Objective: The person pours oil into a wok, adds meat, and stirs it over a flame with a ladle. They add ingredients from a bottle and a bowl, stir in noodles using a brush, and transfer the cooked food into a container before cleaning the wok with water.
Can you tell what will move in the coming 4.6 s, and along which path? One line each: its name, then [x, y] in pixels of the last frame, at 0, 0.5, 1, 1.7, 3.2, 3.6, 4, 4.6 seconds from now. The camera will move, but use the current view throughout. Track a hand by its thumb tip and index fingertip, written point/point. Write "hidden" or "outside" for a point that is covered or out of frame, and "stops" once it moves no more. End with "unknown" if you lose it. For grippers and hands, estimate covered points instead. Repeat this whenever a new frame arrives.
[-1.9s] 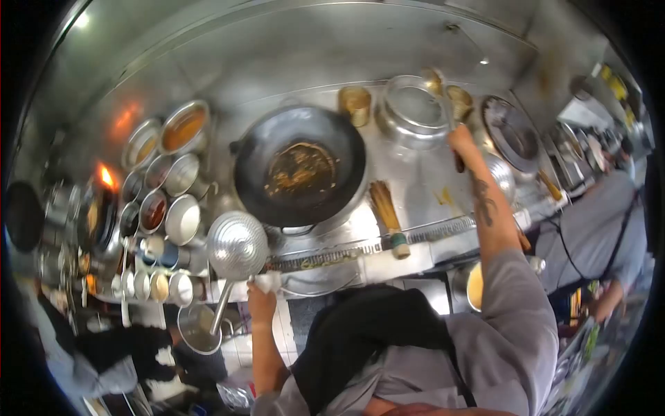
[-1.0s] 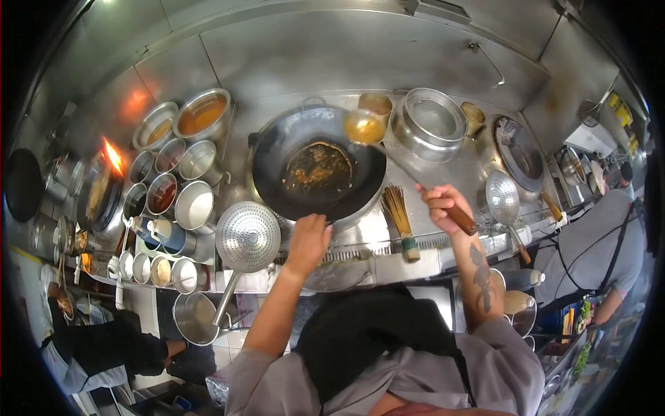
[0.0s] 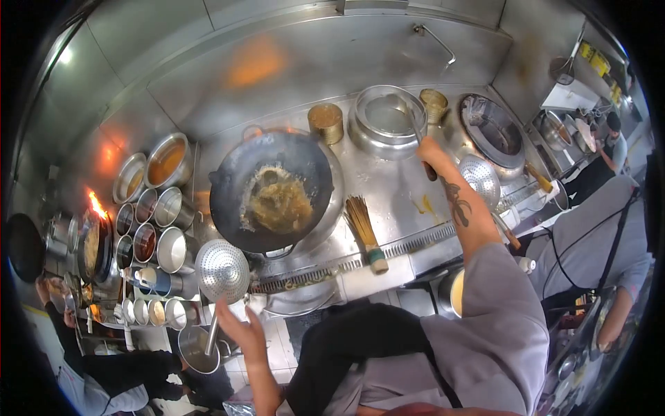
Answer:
long steel ladle with wooden handle: [417, 132] [400, 123] [317, 199] [285, 216] [221, 251] stops
bamboo wok brush: [365, 233] [365, 233] [365, 233] [365, 233] [276, 208] [266, 209] [277, 199] [274, 211]
left hand: [246, 310]/[225, 299] [248, 269]/[230, 254] [290, 194]/[290, 194] [286, 196]/[296, 203] [200, 282]/[199, 272] [203, 281]/[204, 271] [201, 287]/[203, 272] [206, 298]/[205, 278]
right hand: [419, 148]/[421, 151] [420, 134]/[416, 135] [359, 223]/[341, 221] [288, 250]/[288, 233] [294, 213]/[297, 201] [281, 215]/[288, 207] [284, 211]/[291, 201] [277, 212]/[287, 211]

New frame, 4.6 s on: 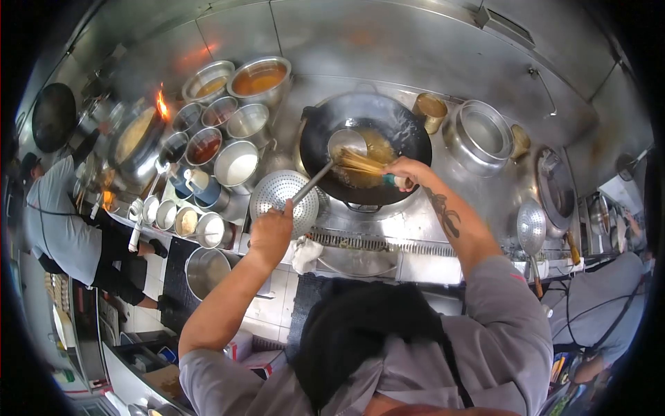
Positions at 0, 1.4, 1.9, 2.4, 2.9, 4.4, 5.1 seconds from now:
long steel ladle with wooden handle: [314, 182] [323, 172] [327, 197] [329, 191] [406, 158] [441, 220] [441, 220]
bamboo wok brush: [372, 167] [375, 172] [390, 155] [407, 158] [470, 184] [343, 149] [368, 187]
left hand: [279, 223]/[287, 203] [280, 184]/[279, 180] [287, 240]/[277, 247] [297, 247]/[292, 248] [371, 233]/[370, 215] [281, 380]/[283, 379] [275, 334]/[277, 336]
right hand: [383, 169]/[389, 172] [392, 177]/[398, 170] [403, 165]/[407, 155] [413, 168]/[417, 170] [467, 205]/[463, 210] [359, 157]/[366, 154] [389, 192]/[395, 187]

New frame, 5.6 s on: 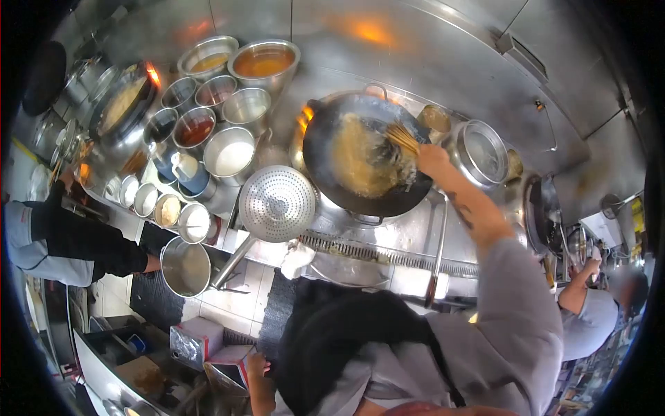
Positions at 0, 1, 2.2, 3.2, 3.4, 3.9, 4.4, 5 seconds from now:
bamboo wok brush: [407, 141] [387, 174] [405, 183] [403, 181] [396, 180] [397, 132] [376, 147] [392, 171]
left hand: [263, 352]/[266, 354] [255, 345]/[258, 344] [265, 349]/[265, 349] [268, 359]/[269, 354] [267, 350]/[267, 350] [277, 383]/[276, 381] [275, 362]/[273, 360] [263, 359]/[257, 348]
right hand: [414, 166]/[421, 162] [402, 182]/[409, 178] [424, 195]/[432, 191] [411, 187]/[420, 181] [413, 189]/[417, 183] [401, 150]/[406, 148] [383, 168]/[390, 165] [400, 181]/[407, 175]

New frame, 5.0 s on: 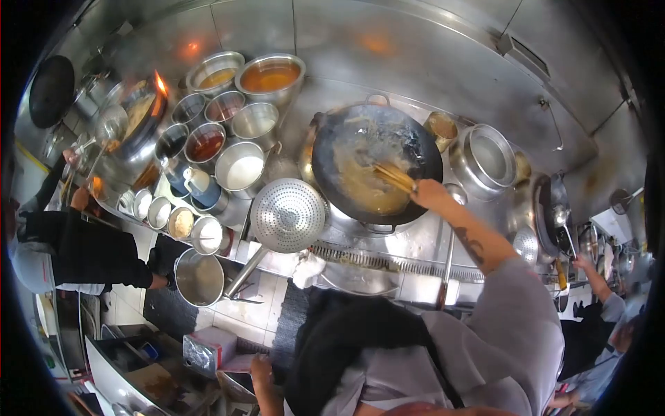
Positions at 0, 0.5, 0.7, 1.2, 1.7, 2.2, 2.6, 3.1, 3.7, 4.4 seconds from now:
black wok: [377, 163] [377, 163] [377, 163] [377, 163] [377, 163] [379, 165] [382, 174] [412, 168] [457, 167] [383, 177]
bamboo wok brush: [399, 180] [386, 190] [391, 179] [378, 154] [455, 203] [476, 294] [489, 256] [423, 200] [473, 177] [484, 208]
white cloth: [309, 270] [309, 270] [312, 264] [305, 275] [349, 247] [368, 227] [340, 231] [380, 210] [446, 201] [336, 227]
left hand: [275, 366]/[270, 356] [306, 286]/[291, 263] [314, 282]/[299, 255] [313, 280]/[311, 267] [342, 226]/[360, 238] [379, 220]/[377, 220] [353, 230]/[352, 231] [397, 220]/[392, 212] [456, 220]/[451, 187] [346, 221]/[341, 215]
right hand: [407, 190]/[414, 183] [398, 201]/[406, 196] [400, 196]/[408, 193] [385, 174]/[388, 175] [462, 234]/[462, 230] [479, 304]/[468, 309] [493, 278]/[482, 277] [433, 209]/[422, 214] [470, 199]/[460, 199] [484, 219]/[480, 218]

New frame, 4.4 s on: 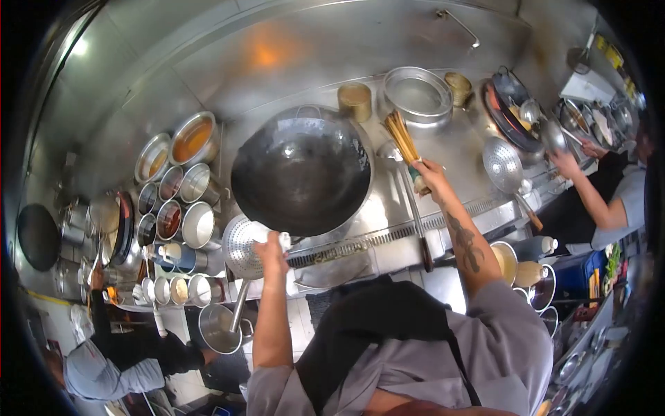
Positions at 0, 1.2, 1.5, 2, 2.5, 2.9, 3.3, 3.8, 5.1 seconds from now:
bamboo wok brush: [407, 150] [305, 79] [282, 181] [282, 185] [316, 189] [294, 198] [304, 139] [325, 113] [309, 181]
white cloth: [274, 239] [302, 228] [302, 228] [279, 276] [253, 317] [265, 313] [271, 295] [284, 280] [287, 279]
left hand: [275, 231]/[270, 228] [303, 222]/[300, 220] [300, 221]/[302, 222] [268, 268]/[278, 265] [253, 312]/[254, 309] [263, 306]/[261, 303] [276, 300]/[261, 288] [287, 290]/[266, 277] [295, 292]/[267, 274]
right hand: [412, 161]/[412, 161] [301, 90]/[302, 95] [288, 189]/[289, 182] [294, 186]/[294, 176] [316, 183]/[324, 178] [300, 206]/[296, 197] [300, 152]/[308, 151] [320, 136]/[329, 136] [317, 186]/[322, 182]

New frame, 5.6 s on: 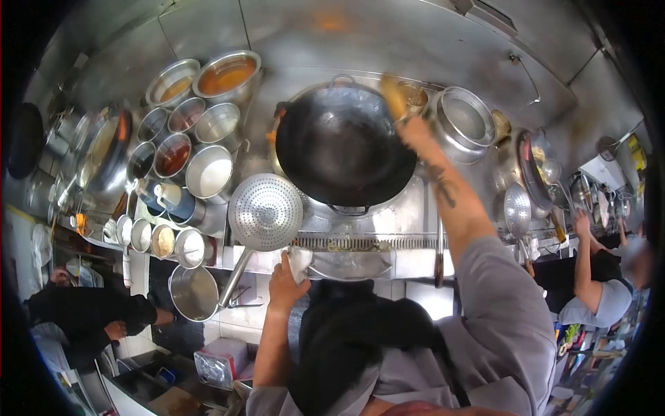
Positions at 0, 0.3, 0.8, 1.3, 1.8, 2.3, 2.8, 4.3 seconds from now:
bamboo wok brush: [396, 104] [380, 160] [433, 205] [401, 229] [401, 229] [401, 229] hidden hidden
left hand: [307, 281]/[282, 252] [303, 283]/[283, 252] [337, 304]/[334, 298] [404, 298]/[403, 280] [407, 302]/[408, 278] [402, 296]/[402, 272] [405, 339]/[412, 325] outside
right hand: [396, 128]/[403, 128] [397, 175]/[399, 163] [436, 220]/[436, 221] [434, 290]/[436, 276] [430, 347]/[434, 342] [391, 408]/[393, 407] outside outside

